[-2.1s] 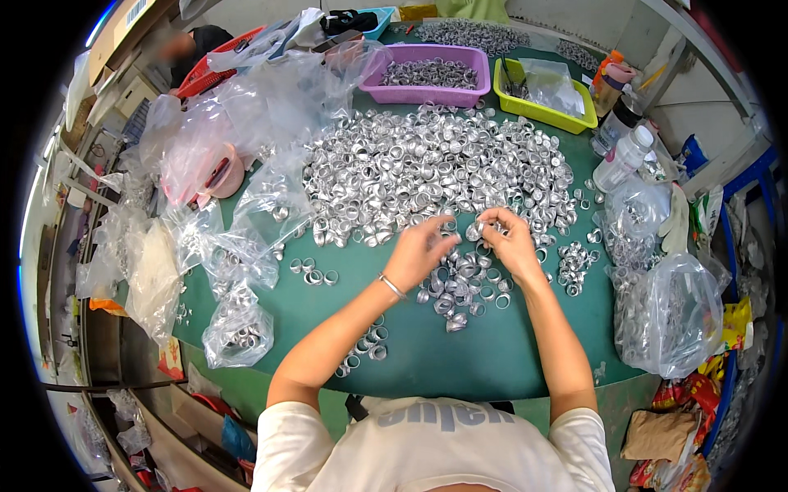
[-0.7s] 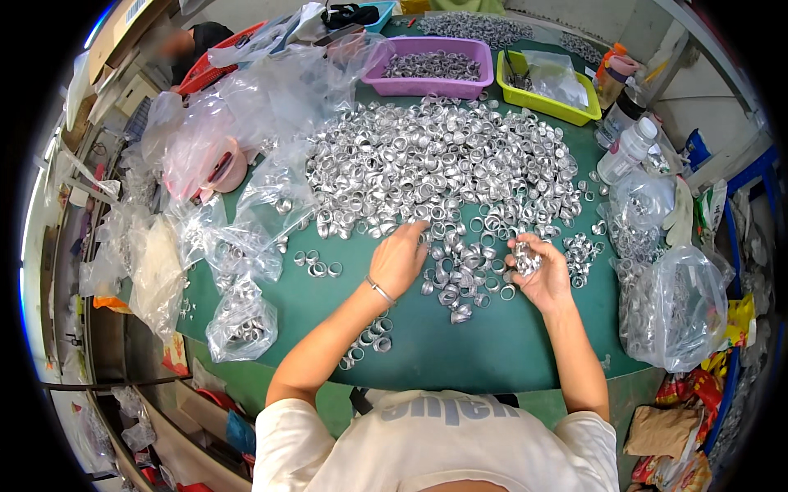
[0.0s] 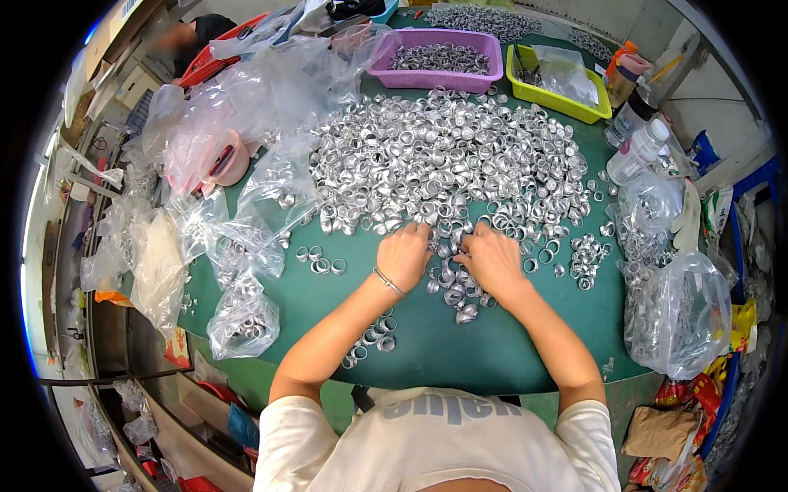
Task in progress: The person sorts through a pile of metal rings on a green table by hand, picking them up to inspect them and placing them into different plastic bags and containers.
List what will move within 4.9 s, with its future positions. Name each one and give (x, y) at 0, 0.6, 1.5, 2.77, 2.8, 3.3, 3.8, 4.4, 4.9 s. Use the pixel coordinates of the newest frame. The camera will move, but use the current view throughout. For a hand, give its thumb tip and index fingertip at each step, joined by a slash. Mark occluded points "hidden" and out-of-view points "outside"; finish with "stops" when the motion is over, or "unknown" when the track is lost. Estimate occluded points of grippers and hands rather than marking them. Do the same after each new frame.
handful of small silver rings: (517, 257) (503, 254) (591, 266) (580, 251) (580, 248) (589, 259) stops
left hand: (430, 252)/(425, 235) (419, 241)/(428, 233) (485, 302)/(495, 273) (493, 296)/(511, 277) (493, 296)/(511, 277) (471, 263)/(478, 245) (447, 253)/(447, 236) (451, 304)/(442, 256) (456, 289)/(452, 255)
right hand: (463, 258)/(471, 252) (498, 243)/(488, 234) (578, 252)/(579, 246) (574, 261)/(588, 240) (567, 258)/(581, 235) (495, 290)/(505, 258) (527, 281)/(528, 271) (564, 251)/(570, 240) (475, 293)/(475, 258)

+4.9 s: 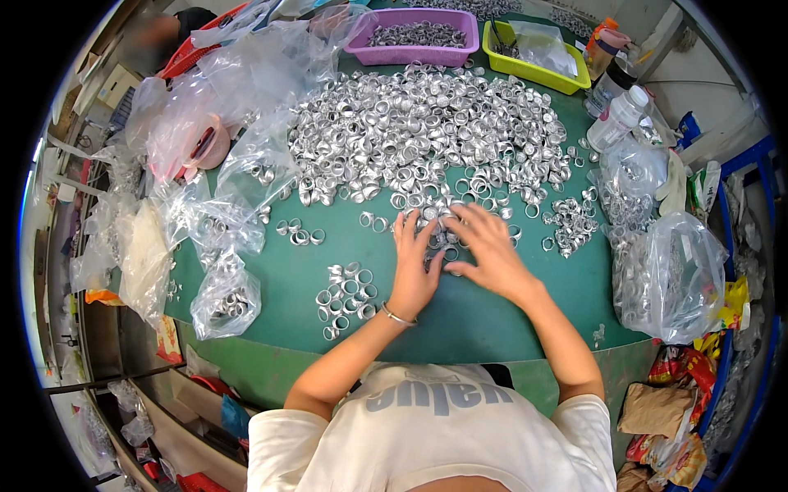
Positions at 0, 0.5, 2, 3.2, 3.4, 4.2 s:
silver metal ring: (442, 268) (428, 266) (458, 282) (470, 315) (472, 311) hidden
left hand: (438, 256)/(433, 221) (417, 281)/(419, 253) (448, 282)/(448, 267) (460, 312)/(466, 290) (456, 308)/(461, 289) (465, 335)/(469, 334)
right hand: (457, 260)/(456, 223) (482, 235)/(484, 218) (458, 295)/(455, 266) (465, 333)/(473, 287) (467, 329)/(460, 295) (459, 335)/(462, 308)

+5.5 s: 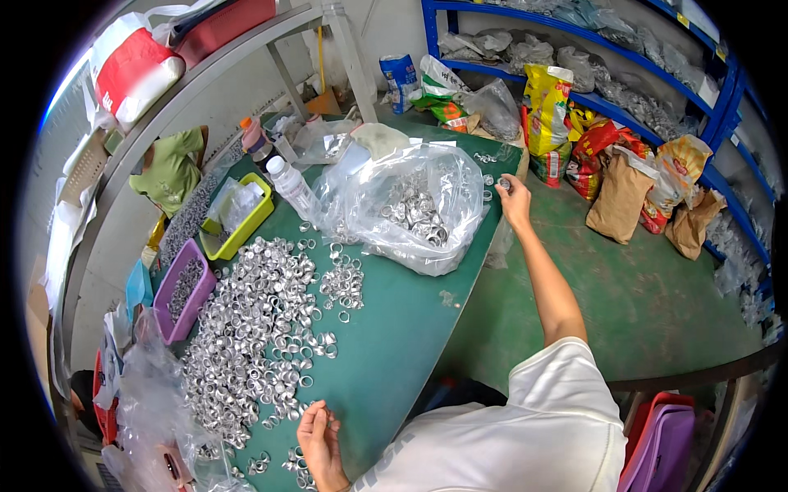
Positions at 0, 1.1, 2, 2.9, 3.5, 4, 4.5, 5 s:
silver metal ring: (274, 426) (274, 426) (274, 426) (274, 426) (274, 426) (274, 426) (289, 427) (302, 427)
silver metal ring: hidden hidden hidden hidden hidden (332, 362) (340, 369) (350, 377)
left hand: (321, 410)/(322, 402) (329, 411)/(289, 398) (315, 411)/(299, 407) (335, 407)/(318, 394) (325, 389)/(295, 371) (314, 403)/(295, 383) (344, 401)/(310, 388) (349, 417)/(323, 407)
right hand: (498, 186)/(505, 176) (337, 362)/(312, 342) (319, 375)/(311, 368) (351, 348)/(345, 341) (321, 367)/(292, 348) (358, 363)/(344, 360) (344, 363)/(331, 363) (363, 373)/(350, 363)

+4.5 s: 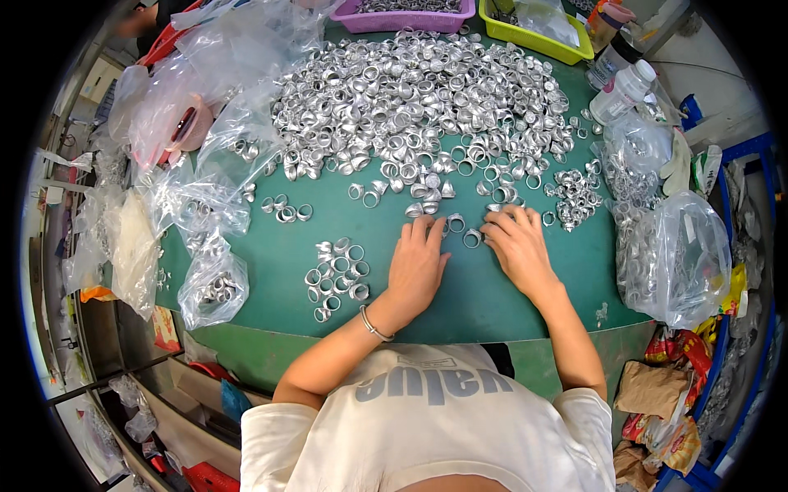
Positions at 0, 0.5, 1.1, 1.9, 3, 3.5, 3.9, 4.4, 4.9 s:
silver metal ring: (432, 260) (425, 262) (424, 284) (431, 288) stops
silver metal ring: (490, 242) (492, 260) (468, 269) (448, 290) (447, 302) stops
silver metal ring: (456, 223) (456, 223) (456, 223) (456, 223) (456, 223) (468, 265) hidden hidden hidden
silver metal ring: (439, 230) (439, 230) (439, 230) (439, 230) (434, 251) (442, 274) hidden hidden hidden
left hand: (446, 260)/(441, 216) (430, 274)/(427, 243) (439, 294)/(437, 260) (430, 301)/(442, 266) (432, 263)/(437, 251) (429, 269)/(439, 249) (456, 278)/(473, 262) (481, 221)/(486, 193) (493, 235)/(493, 225)
right hand: (493, 238)/(486, 225) (495, 266)/(502, 248) (483, 277)/(472, 258) (459, 300)/(453, 279) (473, 237)/(475, 225) (490, 266)/(475, 249) (497, 257)/(499, 248) (476, 275)/(479, 265) (513, 242)/(521, 220)

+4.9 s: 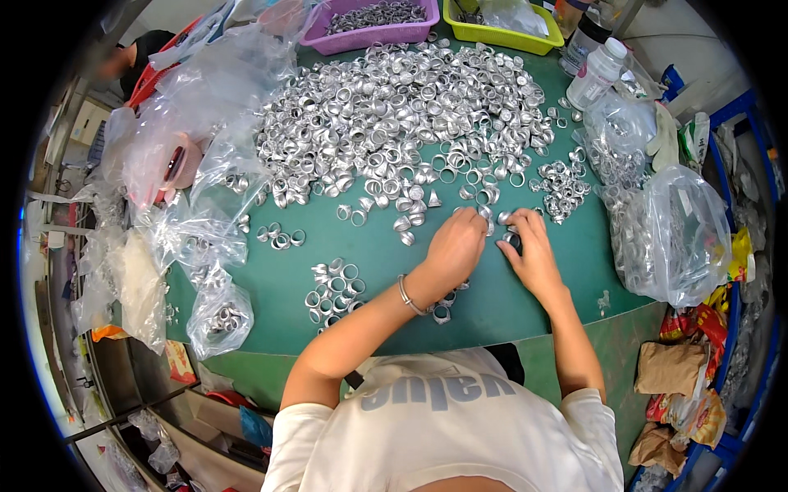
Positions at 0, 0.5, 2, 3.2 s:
silver metal ring: hidden hidden (466, 251) (388, 254)
left hand: (484, 238)/(483, 228) (439, 266)/(444, 243) (464, 246)/(472, 243) (379, 248)/(395, 239)
right hand: (505, 242)/(510, 219) (487, 252)/(497, 231) (492, 248)/(493, 239) (490, 241)/(492, 228)

